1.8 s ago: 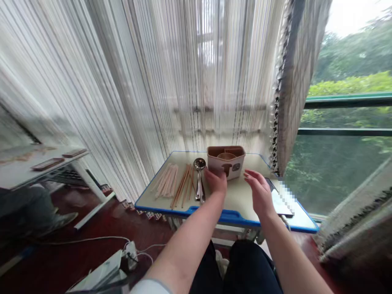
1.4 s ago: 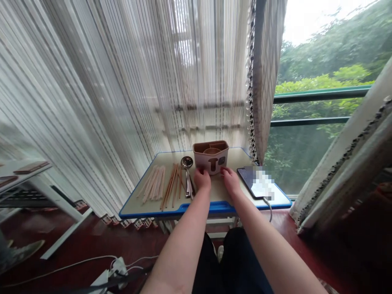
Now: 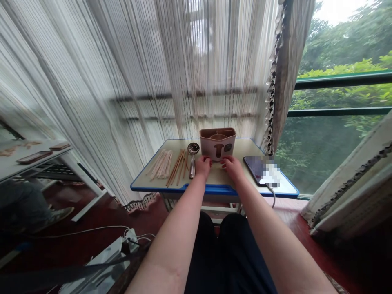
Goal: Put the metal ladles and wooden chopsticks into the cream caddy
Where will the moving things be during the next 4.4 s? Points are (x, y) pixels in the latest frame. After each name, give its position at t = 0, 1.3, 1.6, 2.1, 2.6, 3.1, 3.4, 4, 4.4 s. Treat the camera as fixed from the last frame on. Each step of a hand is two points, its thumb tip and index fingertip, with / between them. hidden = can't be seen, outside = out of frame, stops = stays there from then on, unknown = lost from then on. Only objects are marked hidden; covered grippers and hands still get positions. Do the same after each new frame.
left hand: (210, 159)/(211, 157) (182, 133)/(185, 136) (182, 137)/(186, 142) (186, 139)/(189, 145) (186, 142)/(188, 144) (188, 146)/(188, 147) (187, 148)/(187, 147) (183, 145)/(183, 144) (184, 143)/(184, 143)
right hand: (225, 160)/(221, 158) (199, 146)/(196, 146) (196, 151)/(192, 151) (193, 162)/(190, 155) (197, 160)/(193, 156) (197, 159)/(193, 155) (196, 160)/(191, 156) (194, 158)/(192, 153) (194, 157)/(194, 156)

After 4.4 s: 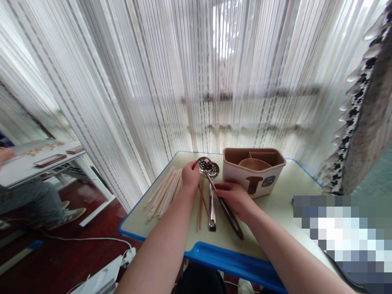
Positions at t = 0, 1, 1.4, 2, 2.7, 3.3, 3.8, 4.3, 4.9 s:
perforated metal ladle: (213, 184) (200, 192) (204, 183) (203, 178) (208, 172) (234, 151) (304, 102) (291, 131) (289, 134)
left hand: (199, 164)/(199, 162) (198, 164)/(199, 163) (191, 158)/(192, 157) unknown
right hand: (213, 191)/(213, 186) (211, 197)/(210, 191) (211, 189)/(211, 194) (207, 194)/(206, 198) (215, 192)/(214, 199) (235, 178)/(228, 183) (288, 132)/(280, 129) (283, 150)/(278, 146) (298, 153)/(288, 147)

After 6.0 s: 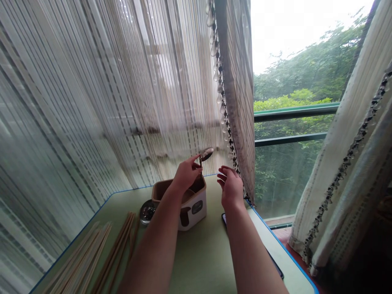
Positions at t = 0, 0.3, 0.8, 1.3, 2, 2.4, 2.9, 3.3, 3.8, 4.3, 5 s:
perforated metal ladle: (201, 167) (200, 167) (207, 174) (204, 170) (203, 171) (205, 166) stops
perforated metal ladle: (145, 246) (145, 246) (145, 246) (145, 246) (145, 246) (145, 246) (145, 246) (149, 243) (151, 242) (148, 229) (143, 217)
left hand: (202, 169)/(201, 155) (201, 167)/(200, 152) (202, 174)/(206, 165) (205, 176)/(206, 174) (205, 175)/(203, 172) (183, 167)/(180, 166) (137, 203)/(138, 202) (146, 204)/(147, 206) (143, 209)/(146, 206) (135, 195)/(135, 194) (128, 194)/(135, 186)
right hand: (224, 169)/(223, 167) (224, 169)/(222, 167) (224, 168)/(222, 166) (224, 167)/(219, 164) (224, 168)/(221, 165) (226, 167)/(223, 165) (138, 242)/(139, 240) (141, 255)/(146, 247) (145, 251)/(147, 248) (144, 234)/(145, 240) (141, 229)/(140, 221)

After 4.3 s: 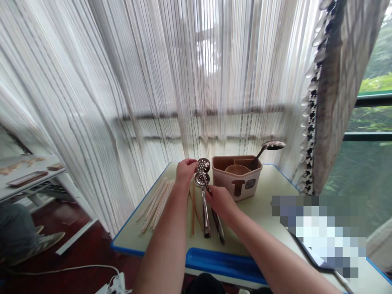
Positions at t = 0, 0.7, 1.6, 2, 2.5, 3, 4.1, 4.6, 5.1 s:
perforated metal ladle: (208, 189) (208, 177) (293, 136) (275, 132) (272, 129) (271, 129) (264, 134) (268, 131) (263, 141)
left hand: (200, 161)/(198, 161) (203, 156)/(204, 153) (300, 126)/(286, 111) (285, 115)/(272, 106) (278, 112)/(266, 100) (282, 118)/(269, 99) (271, 124)/(266, 121) (272, 120)/(267, 116) (265, 136)/(264, 135)
right hand: (207, 190)/(206, 195) (209, 183)/(206, 179) (266, 154)/(267, 141) (260, 152)/(256, 146) (262, 152)/(259, 142) (263, 153)/(257, 144) (253, 157)/(250, 149) (260, 154)/(256, 149) (261, 157)/(259, 153)

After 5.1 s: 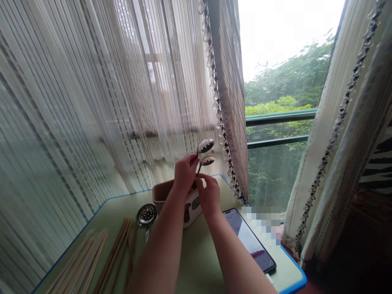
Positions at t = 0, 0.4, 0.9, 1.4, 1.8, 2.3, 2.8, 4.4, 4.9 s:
perforated metal ladle: (197, 164) (199, 168) (199, 170) (203, 173) (204, 175) (205, 174) stops
perforated metal ladle: (147, 231) (147, 231) (147, 231) (147, 231) (147, 231) (147, 231) (147, 231) (136, 235) (128, 230)
left hand: (199, 159)/(199, 157) (200, 169)/(201, 169) (200, 171)/(201, 169) (203, 176)/(204, 176) (204, 180)/(205, 180) (204, 181)/(205, 180) (180, 181)/(182, 178) (123, 206)/(132, 202) (134, 203)/(131, 196)
right hand: (199, 179)/(198, 174) (205, 176)/(207, 173) (205, 178)/(206, 175) (210, 179)/(208, 174) (210, 179)/(208, 175) (212, 180)/(212, 174) (207, 196)/(209, 203) (145, 242)/(150, 246) (142, 238)/(144, 235)

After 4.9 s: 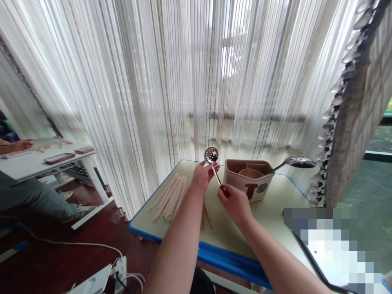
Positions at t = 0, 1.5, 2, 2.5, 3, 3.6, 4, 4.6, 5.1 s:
perforated metal ladle: (217, 179) (291, 144) (284, 143) (285, 146) (284, 149) (287, 160) (286, 163) stops
left hand: (215, 164)/(211, 159) (297, 131)/(293, 130) (288, 130)/(286, 129) (290, 132)/(286, 130) (297, 144)/(293, 141) (289, 158)/(288, 157) (287, 165)/(291, 163) (287, 167)/(289, 164) (282, 163)/(281, 159)
right hand: (222, 189)/(220, 189) (274, 165)/(268, 159) (274, 163)/(273, 158) (274, 164)/(273, 159) (269, 168)/(269, 164) (284, 178)/(281, 173) (282, 181)/(281, 177) (281, 180)/(282, 178) (285, 178)/(292, 179)

